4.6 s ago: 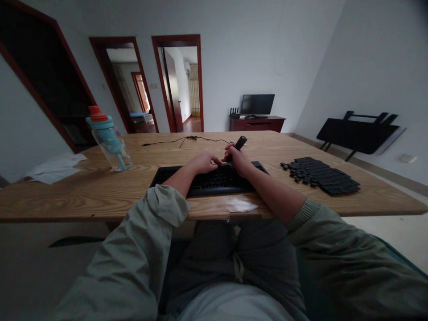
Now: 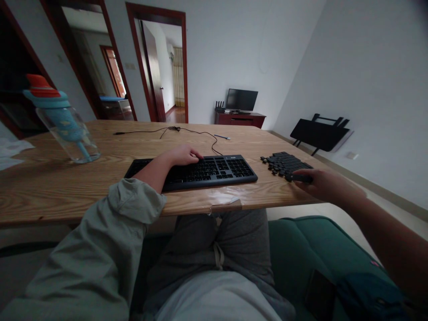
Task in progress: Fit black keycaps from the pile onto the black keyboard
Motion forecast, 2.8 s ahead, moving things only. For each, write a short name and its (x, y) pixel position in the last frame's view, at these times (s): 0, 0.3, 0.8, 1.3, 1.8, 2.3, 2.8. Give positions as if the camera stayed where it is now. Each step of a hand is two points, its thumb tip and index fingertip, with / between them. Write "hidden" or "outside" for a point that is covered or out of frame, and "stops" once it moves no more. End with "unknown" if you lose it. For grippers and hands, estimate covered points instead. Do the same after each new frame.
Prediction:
black keycap puller tool: (300, 177) (298, 190) (301, 190) (300, 187) (298, 185) (300, 187) (293, 182)
right hand: (297, 181)/(294, 176) (297, 191)/(290, 179) (300, 194)/(292, 183) unknown

